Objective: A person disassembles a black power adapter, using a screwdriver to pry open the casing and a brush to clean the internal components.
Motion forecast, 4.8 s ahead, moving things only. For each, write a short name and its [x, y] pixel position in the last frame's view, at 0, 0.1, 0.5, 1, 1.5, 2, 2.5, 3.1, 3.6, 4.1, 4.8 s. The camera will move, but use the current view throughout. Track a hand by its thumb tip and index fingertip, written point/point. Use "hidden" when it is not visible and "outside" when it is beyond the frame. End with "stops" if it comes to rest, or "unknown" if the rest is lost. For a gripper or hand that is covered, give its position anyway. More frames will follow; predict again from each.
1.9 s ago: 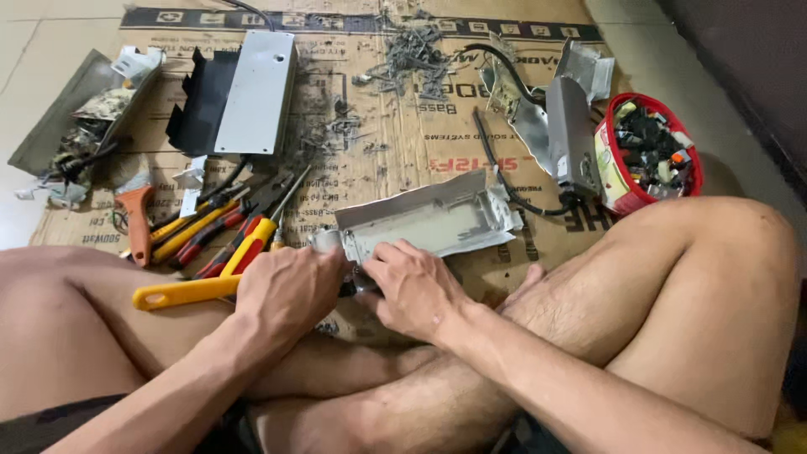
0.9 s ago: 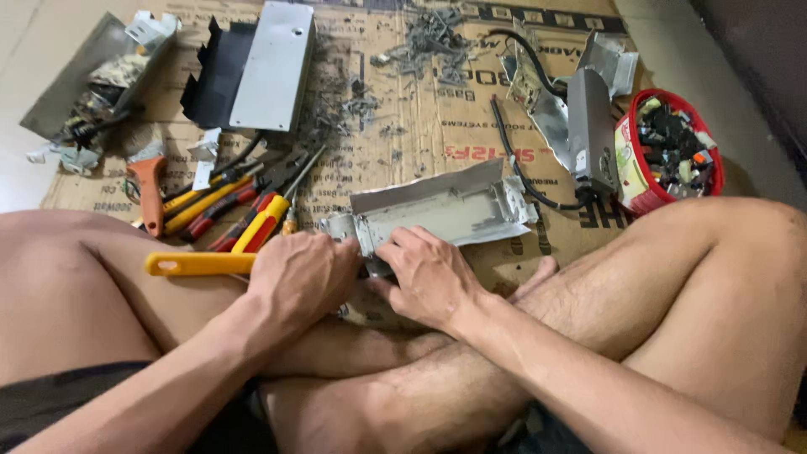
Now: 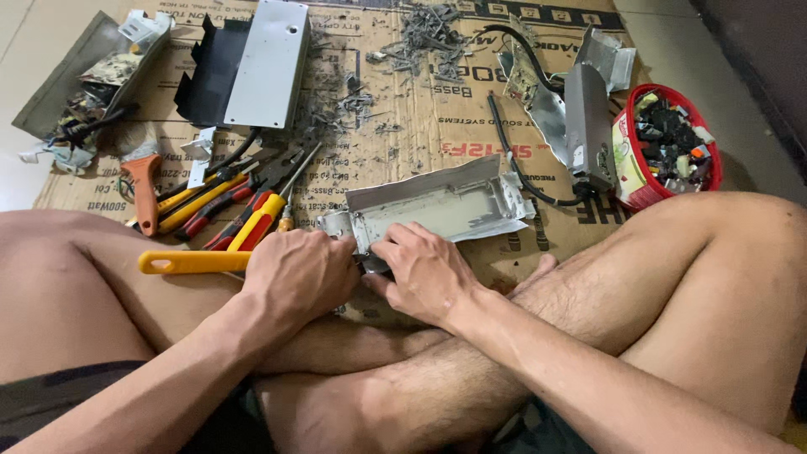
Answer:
yellow-handled knife: [243, 261] [240, 260] [245, 259] [243, 259] [242, 263] [247, 263] [233, 257] [247, 240] [247, 258] [258, 254] [241, 251]
left hand: [346, 252]/[330, 269] [343, 254]/[328, 261] [340, 247]/[329, 259] [344, 251]/[329, 266] [343, 246]/[325, 268] [335, 260]/[341, 248] [317, 265]/[328, 256] [328, 243]/[336, 252] [334, 253]/[332, 268] [347, 243]/[338, 256] [344, 257]/[336, 259]
right hand: [365, 277]/[382, 266] [366, 276]/[384, 265] [367, 276]/[386, 264] [367, 273]/[380, 253] [365, 274]/[377, 256] [364, 273]/[385, 261] [361, 272]/[397, 214] [370, 273]/[393, 214] stops

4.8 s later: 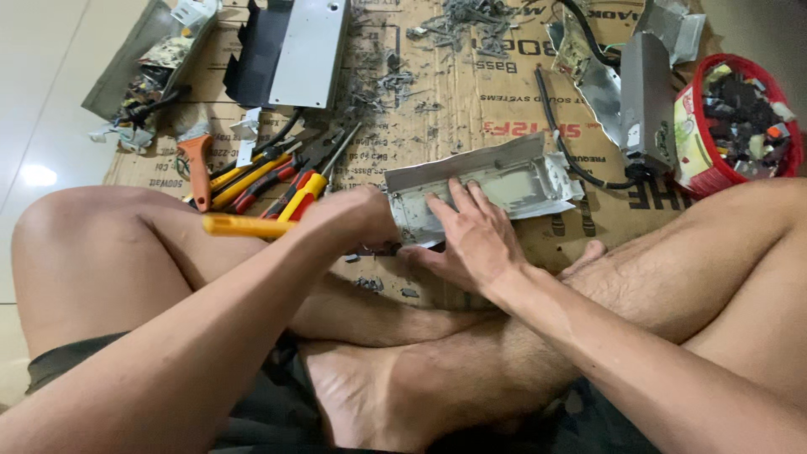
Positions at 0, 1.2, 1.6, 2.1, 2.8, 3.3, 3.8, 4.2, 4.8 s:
yellow-handled knife: [285, 230] [308, 233] [305, 228] [288, 230] [304, 195] [308, 209] [303, 213] stops
left hand: [382, 239]/[374, 240] [396, 235]/[393, 240] [388, 230]/[383, 236] [368, 235]/[369, 241] [363, 220]/[382, 228] [374, 230]/[379, 234] [372, 228]/[384, 232] [375, 229]/[384, 239] [379, 227]/[388, 230]

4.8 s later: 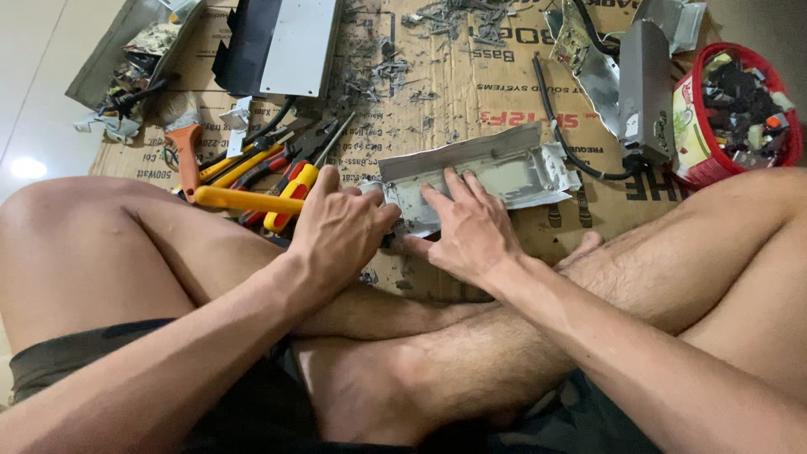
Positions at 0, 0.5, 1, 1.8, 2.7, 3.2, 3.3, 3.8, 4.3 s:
yellow-handled knife: [295, 207] [274, 225] [269, 223] [268, 222] [268, 220] [267, 227] [266, 227] [255, 226] [348, 223]
empty silver metal casing: [473, 178] [471, 177] [490, 187] [441, 155] [438, 183] [444, 184] [439, 184] [425, 188] [433, 190]
left hand: [373, 216]/[382, 220] [362, 216]/[368, 214] [370, 211]/[371, 203] [370, 205]/[363, 201] [369, 192]/[360, 198] [377, 190]/[364, 186] [377, 195]/[362, 197] [358, 230]/[344, 233] [438, 171]/[432, 165]
right hand: [395, 239]/[426, 188] [433, 235]/[424, 216] [425, 217]/[433, 240] [397, 157]/[396, 155] [438, 211]/[454, 212] [425, 219]/[431, 233] [418, 223]/[422, 237] [492, 142]/[514, 155] [491, 169]/[523, 150]

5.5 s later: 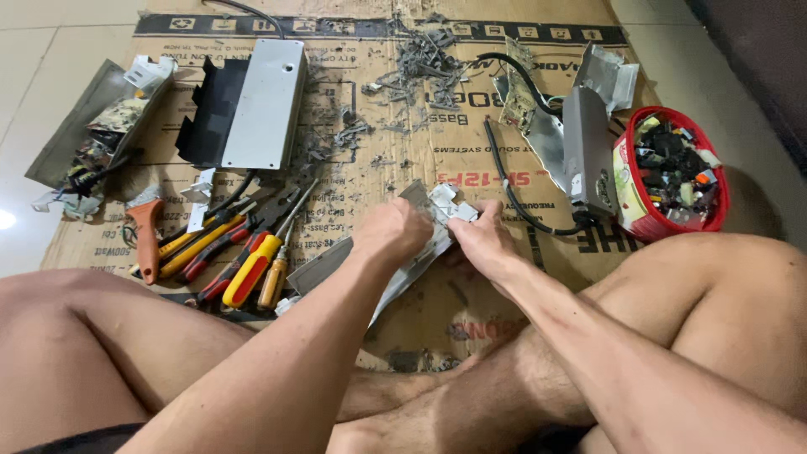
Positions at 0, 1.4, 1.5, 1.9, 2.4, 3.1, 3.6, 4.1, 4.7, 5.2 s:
yellow-handled knife: hidden hidden hidden hidden [340, 240] [362, 221] [327, 251] [308, 240] [301, 259] [301, 259]
empty silver metal casing: [397, 252] [398, 250] [398, 252] [398, 253] [400, 258] [400, 259] [402, 255] [418, 225] [452, 240] [434, 255]
orange-handled brush: [145, 224] [145, 224] [145, 224] [145, 224] [145, 224] [145, 224] [145, 224] [145, 224] [156, 199] [188, 195]
left hand: [425, 220]/[411, 228] [409, 208]/[398, 227] [418, 217]/[406, 235] [420, 208]/[412, 223] [402, 212]/[404, 217] [423, 221]/[416, 233] [409, 233]/[402, 243] [321, 245]/[313, 245] [179, 232]/[169, 229] [189, 223]/[163, 222]
right hand: [449, 226]/[476, 208] [447, 226]/[474, 206] [451, 224]/[474, 208] [452, 227]/[473, 210] [456, 230]/[477, 210] [453, 224]/[477, 208] [445, 234]/[479, 211] [447, 222]/[454, 220] [463, 237]/[458, 230] [450, 234]/[445, 240]

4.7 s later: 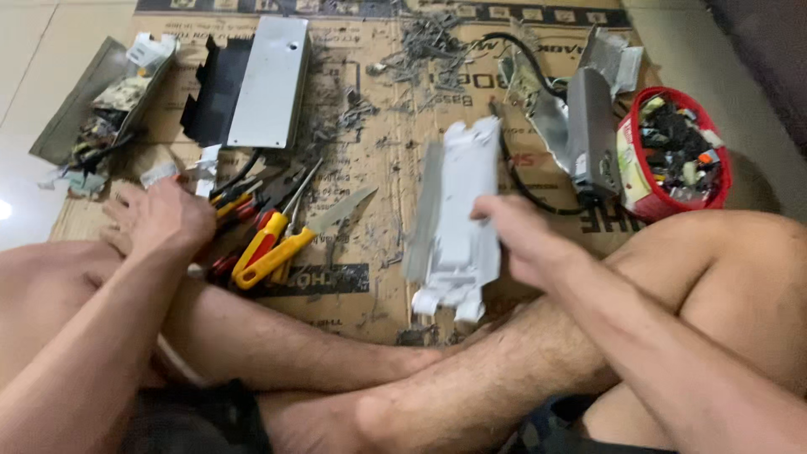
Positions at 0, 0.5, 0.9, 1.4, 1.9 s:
empty silver metal casing: [456, 219] [440, 232] [430, 223] [464, 200] [471, 210]
orange-handled brush: [161, 180] [194, 176] [196, 163] [403, 211] [426, 247]
left hand: [187, 211]/[176, 209] [197, 201]/[171, 200] [198, 200]/[217, 194] [442, 246]/[428, 222] [429, 260]/[438, 232]
right hand: [468, 216]/[462, 211] [456, 211]/[450, 219] [451, 189]/[427, 209] [474, 160]/[430, 187] [473, 163]/[420, 196]

